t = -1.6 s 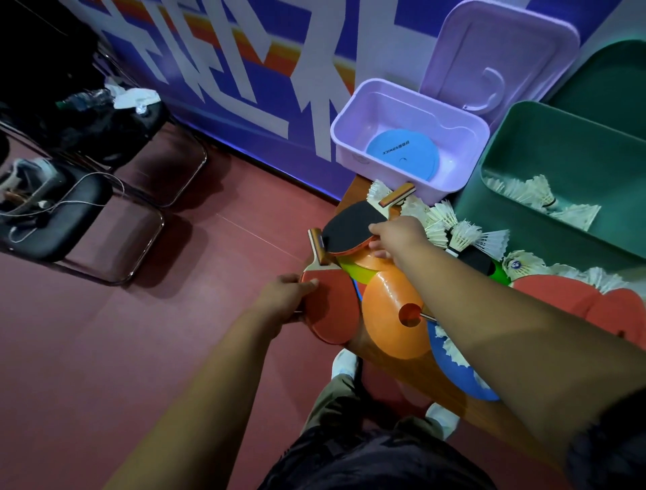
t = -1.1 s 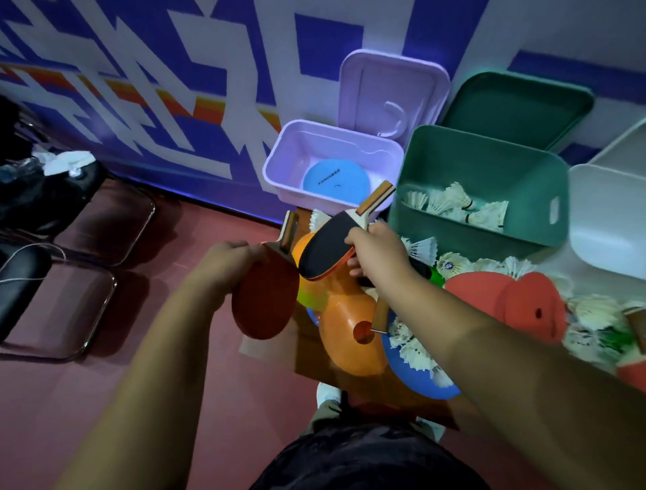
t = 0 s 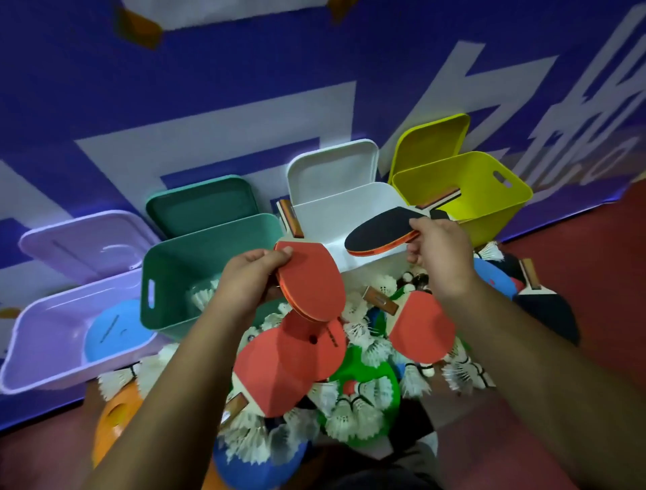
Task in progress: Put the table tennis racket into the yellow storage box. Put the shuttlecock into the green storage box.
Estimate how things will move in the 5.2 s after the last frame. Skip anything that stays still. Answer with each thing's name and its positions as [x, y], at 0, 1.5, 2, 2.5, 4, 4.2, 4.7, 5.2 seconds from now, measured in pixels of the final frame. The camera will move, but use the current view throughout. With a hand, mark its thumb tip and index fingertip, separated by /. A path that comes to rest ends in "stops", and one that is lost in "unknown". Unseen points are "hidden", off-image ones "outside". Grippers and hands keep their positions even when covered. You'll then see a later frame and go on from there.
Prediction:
black-faced table tennis racket: [389, 229] hidden [474, 210] stops
red-faced table tennis racket: [308, 276] [436, 207] [478, 198] [442, 215] stops
white feather shuttlecock: hidden hidden hidden [455, 244] [395, 276] [398, 268] [311, 270] [204, 283]
white feather shuttlecock: hidden hidden hidden hidden [440, 246] [430, 234] [348, 244] [270, 245]
left hand: [291, 253]/[290, 264] [450, 185]/[444, 196] [468, 203]/[468, 203] [409, 242]/[414, 244] [398, 289]/[389, 283] [399, 278]/[396, 280] [301, 274]/[299, 276] [188, 289]/[187, 278]
right hand: [413, 222]/[411, 233] [504, 177]/[494, 192] [520, 180]/[518, 183] [492, 188]/[482, 191] [466, 249]/[439, 244] [448, 236]/[434, 238] [364, 246]/[359, 253] [285, 249]/[276, 252]

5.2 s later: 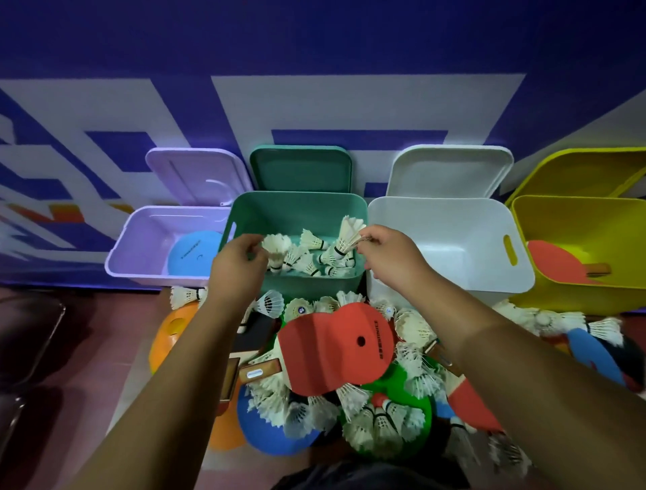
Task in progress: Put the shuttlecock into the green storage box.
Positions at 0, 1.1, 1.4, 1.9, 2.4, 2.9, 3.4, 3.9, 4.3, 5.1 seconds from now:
white feather shuttlecock: hidden hidden hidden [429, 335] [410, 328] [368, 355] [339, 325] [258, 247] hidden hidden
white feather shuttlecock: hidden hidden hidden hidden [432, 341] [415, 332] [400, 317] [339, 243] hidden hidden
left hand: [260, 249]/[262, 237] [326, 287]/[338, 287] [389, 332]/[398, 331] [426, 354]/[412, 334] [396, 333]/[398, 340] [353, 360]/[353, 363] [325, 329]/[325, 335] [248, 250]/[238, 239] [242, 287]/[248, 290] [242, 313]/[237, 317]
right hand: [364, 244]/[353, 244] [407, 287]/[390, 282] [458, 322]/[441, 320] [504, 372]/[486, 372] [454, 360]/[446, 358] [423, 351]/[419, 349] [419, 306]/[416, 307] [362, 238]/[361, 243] [345, 268]/[346, 278] [269, 317]/[260, 315]

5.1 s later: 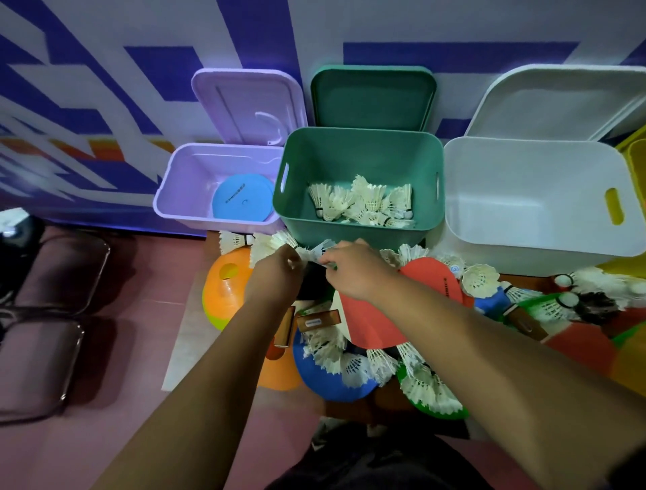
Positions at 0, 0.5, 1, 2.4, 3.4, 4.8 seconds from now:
white feather shuttlecock: [286, 245] [297, 250] [346, 203] hidden hidden hidden
white plastic shuttlecock: [323, 252] [323, 249] [388, 207] [329, 174] stops
white feather shuttlecock: hidden hidden hidden [266, 262] [235, 201] hidden
white feather shuttlecock: hidden hidden hidden [281, 243] [281, 245] [323, 201]
left hand: [300, 263]/[296, 266] [295, 253]/[290, 255] [309, 220]/[295, 203] [259, 276]/[260, 267] [234, 213]/[226, 222] [244, 239]/[249, 241]
right hand: [330, 268]/[319, 265] [347, 248]/[326, 247] [429, 205]/[402, 193] [297, 254]/[301, 248] [297, 259]/[303, 261] [351, 187]/[342, 191]

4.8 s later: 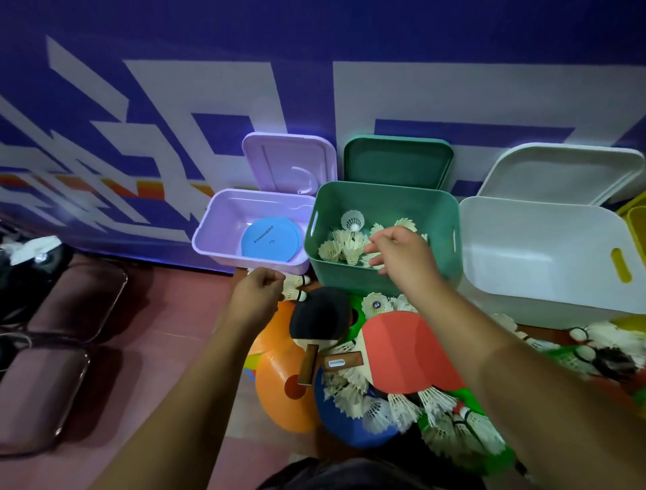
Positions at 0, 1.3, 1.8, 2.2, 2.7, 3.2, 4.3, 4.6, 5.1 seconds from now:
white feather shuttlecock: hidden [248, 277] [266, 263] [298, 239] [377, 191] [396, 221] hidden hidden hidden
white feather shuttlecock: [293, 293] [262, 277] [295, 249] [378, 234] hidden hidden hidden hidden hidden
white feather shuttlecock: hidden hidden [288, 284] [288, 284] hidden hidden [289, 278] [295, 285] [288, 299]
left hand: [279, 278]/[283, 280] [248, 286]/[253, 289] [256, 258]/[249, 249] [288, 233]/[290, 234] [367, 193]/[368, 192] [348, 232]/[351, 221] [293, 287]/[287, 294] [285, 287]/[285, 291] [280, 297]/[280, 304]
right hand: [379, 238]/[371, 240] [282, 287]/[285, 286] [314, 256]/[315, 255] [376, 245]/[376, 222] [443, 257]/[433, 259] [432, 252]/[421, 254] [361, 298]/[357, 307] [375, 298]/[376, 298] [371, 303]/[379, 310]

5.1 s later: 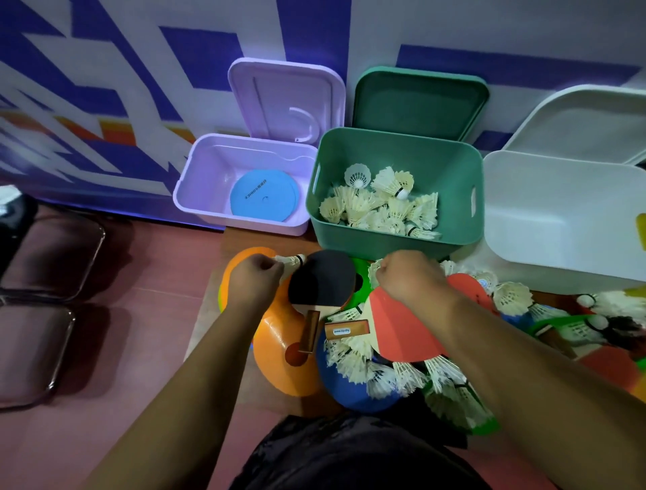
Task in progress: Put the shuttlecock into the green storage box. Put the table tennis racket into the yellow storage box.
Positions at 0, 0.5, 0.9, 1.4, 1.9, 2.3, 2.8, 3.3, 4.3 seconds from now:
black-faced table tennis racket: [322, 283] [322, 283] [322, 283] [322, 283] [322, 283] [322, 283] [320, 283] [308, 272] [402, 251]
red-faced table tennis racket: [402, 329] [402, 329] [402, 329] [402, 329] [402, 329] [402, 329] [408, 334] [415, 334] [496, 253]
white feather shuttlecock: [289, 264] [304, 254] [367, 184] hidden hidden hidden hidden hidden hidden
white feather shuttlecock: [376, 272] [357, 256] [406, 227] [492, 197] [448, 186] [439, 191] [439, 191] [439, 191] hidden
left hand: [280, 263]/[281, 270] [289, 253]/[292, 263] [354, 184]/[351, 192] [404, 232]/[399, 246] [340, 253]/[339, 269] [307, 313]/[298, 320] [317, 320]/[310, 335] [286, 295]/[293, 302] [359, 242]/[368, 251]
right hand: [381, 270]/[388, 276] [380, 271]/[374, 258] [441, 240]/[441, 237] [540, 207]/[536, 208] [484, 205]/[469, 193] [408, 259]/[395, 258] [368, 317]/[363, 296] [385, 317]/[381, 299] [543, 222]/[533, 221]

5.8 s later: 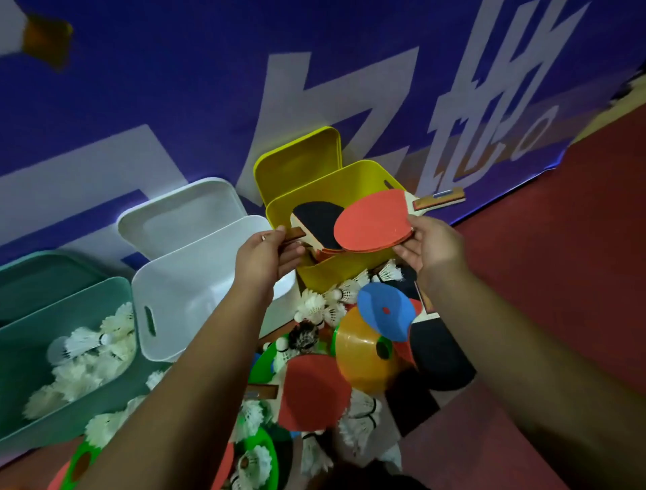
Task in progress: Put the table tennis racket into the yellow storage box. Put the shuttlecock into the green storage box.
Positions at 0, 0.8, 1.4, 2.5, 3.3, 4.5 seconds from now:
black-faced table tennis racket: [317, 226] [329, 245] [343, 218] stops
red-faced table tennis racket: [378, 219] [356, 209] [331, 237] stops
white feather shuttlecock: hidden hidden hidden [225, 388] [226, 415] outside
black feather shuttlecock: [303, 336] [303, 336] [303, 336] [294, 321] [256, 354] [79, 366]
left hand: [282, 231]/[292, 237] [304, 238]/[310, 232] [275, 301]/[285, 298] [235, 425]/[232, 407] [224, 423]/[226, 440] outside
right hand: [407, 221]/[407, 220] [390, 202]/[389, 201] [352, 254]/[342, 255] [309, 326]/[306, 323] [270, 354]/[265, 351] [78, 378]/[89, 387]

